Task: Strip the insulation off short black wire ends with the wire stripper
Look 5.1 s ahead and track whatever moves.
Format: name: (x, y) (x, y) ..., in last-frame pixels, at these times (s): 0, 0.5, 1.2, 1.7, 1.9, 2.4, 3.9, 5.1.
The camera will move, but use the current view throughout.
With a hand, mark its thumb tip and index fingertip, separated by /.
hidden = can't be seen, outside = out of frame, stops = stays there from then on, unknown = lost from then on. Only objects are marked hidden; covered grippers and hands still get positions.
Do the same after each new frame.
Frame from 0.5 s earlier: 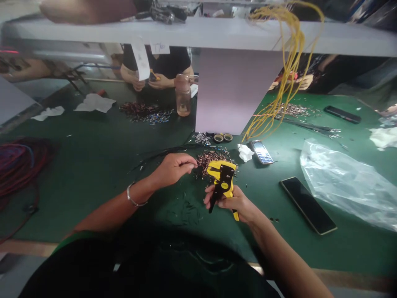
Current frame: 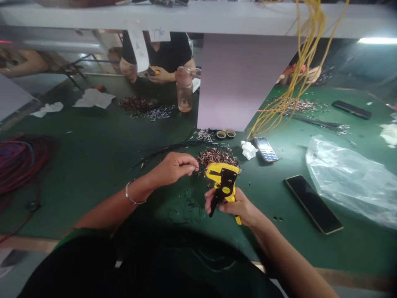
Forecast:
yellow and black wire stripper: (226, 186) (225, 186) (222, 188) (222, 189) (222, 189) (221, 191) (234, 178) (242, 165)
left hand: (193, 168)/(196, 172) (192, 169)/(195, 174) (193, 171)/(197, 177) (196, 173)/(198, 178) (196, 173)/(199, 178) (197, 172)/(200, 176) (196, 166)/(199, 170) (217, 203)/(220, 172)
right hand: (218, 211)/(208, 197) (219, 213)/(208, 199) (213, 211)/(208, 203) (209, 209)/(208, 204) (209, 208)/(210, 205) (205, 207)/(212, 206) (218, 199)/(215, 188) unknown

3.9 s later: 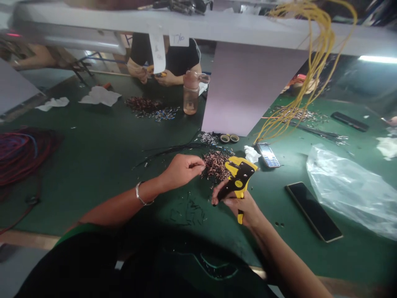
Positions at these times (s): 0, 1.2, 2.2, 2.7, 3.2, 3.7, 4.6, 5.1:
yellow and black wire stripper: (239, 180) (248, 169) (227, 167) (194, 199) (165, 195) (177, 208) (187, 178) (187, 184)
short black wire pieces: (205, 168) hidden hidden hidden (182, 211) (199, 223) (220, 189) (222, 188)
left hand: (202, 167)/(203, 172) (222, 205)/(225, 174) (220, 222)/(232, 172) (181, 248)/(193, 211) (159, 248)/(174, 215) (176, 273)/(189, 236) (172, 215)/(196, 196) (178, 218)/(196, 204)

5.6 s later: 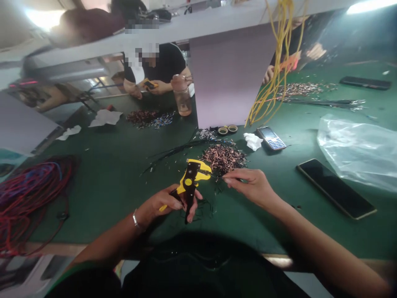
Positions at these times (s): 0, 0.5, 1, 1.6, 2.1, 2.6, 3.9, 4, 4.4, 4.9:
left hand: (179, 209)/(199, 199) (178, 211)/(200, 200) (178, 214)/(197, 203) (177, 214)/(195, 202) (178, 214)/(195, 204) (178, 213)/(193, 204) (182, 207)/(193, 199) (181, 209)/(196, 200) stops

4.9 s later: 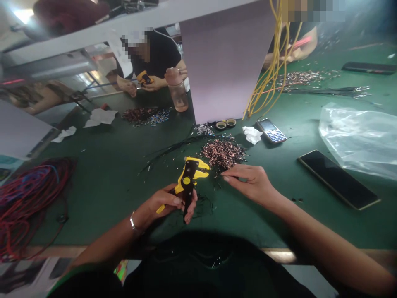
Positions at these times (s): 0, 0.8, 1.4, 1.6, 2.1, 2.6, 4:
yellow and black wire stripper: (187, 180) (185, 181) (185, 181) (185, 181) (184, 177) (178, 172) (166, 162)
short black wire pieces: (221, 174) (220, 174) (221, 174) (221, 175) (219, 174) (220, 174) (213, 191)
left hand: (178, 205)/(195, 200) (181, 208)/(193, 202) (183, 209)/(191, 204) (186, 209)/(190, 204) (186, 209)/(188, 202) (177, 202)/(186, 192) (170, 192)/(180, 174)
right hand: (225, 176)/(219, 179) (226, 177)/(218, 179) (226, 176)/(218, 179) (226, 177)/(218, 180) (226, 178)/(218, 181) (225, 177)/(219, 179) (215, 192)/(213, 195)

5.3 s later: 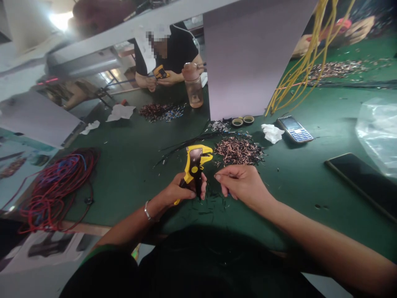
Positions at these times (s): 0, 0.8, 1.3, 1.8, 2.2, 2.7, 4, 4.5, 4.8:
short black wire pieces: (215, 175) (214, 177) (214, 177) (219, 169) (221, 161) stops
left hand: (197, 198)/(206, 181) (201, 196)/(204, 184) (204, 191)/(200, 186) (199, 192)/(203, 182) (188, 188)/(204, 181) (187, 178)/(206, 190) (190, 187)/(200, 193) (193, 187)/(199, 193) (191, 189)/(200, 189)
right hand: (217, 176)/(217, 185) (215, 179)/(216, 185) (216, 179)/(218, 185) (220, 172)/(219, 176) (226, 164)/(221, 164) (224, 166)/(219, 167) stops

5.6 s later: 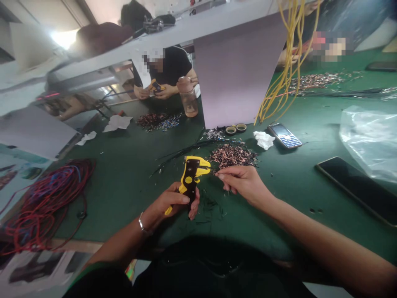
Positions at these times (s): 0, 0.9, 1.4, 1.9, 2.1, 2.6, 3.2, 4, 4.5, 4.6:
yellow and black wire stripper: (189, 179) (188, 180) (189, 179) (185, 172) (183, 174) (174, 163) (178, 166) (175, 165) (179, 169) (180, 170)
short black wire pieces: (215, 173) (214, 173) (215, 174) (213, 170) (214, 170) (213, 182) (211, 191) (219, 183) (215, 189) (215, 189)
left hand: (188, 200)/(198, 198) (190, 200)/(197, 200) (191, 200)/(196, 199) (193, 196)/(192, 195) (189, 196)/(194, 192) (173, 188)/(190, 175) (182, 191)/(193, 179) (179, 191)/(188, 178) (188, 192)/(190, 178) (186, 193)/(190, 180)
right hand: (219, 176)/(214, 177) (219, 177)/(214, 177) (220, 176)/(215, 177) (219, 176)/(216, 176) (220, 175)/(217, 176) (214, 185)/(212, 187) (212, 194)/(211, 194) (221, 185)/(220, 188) (218, 191)/(216, 193) (217, 191)/(216, 195)

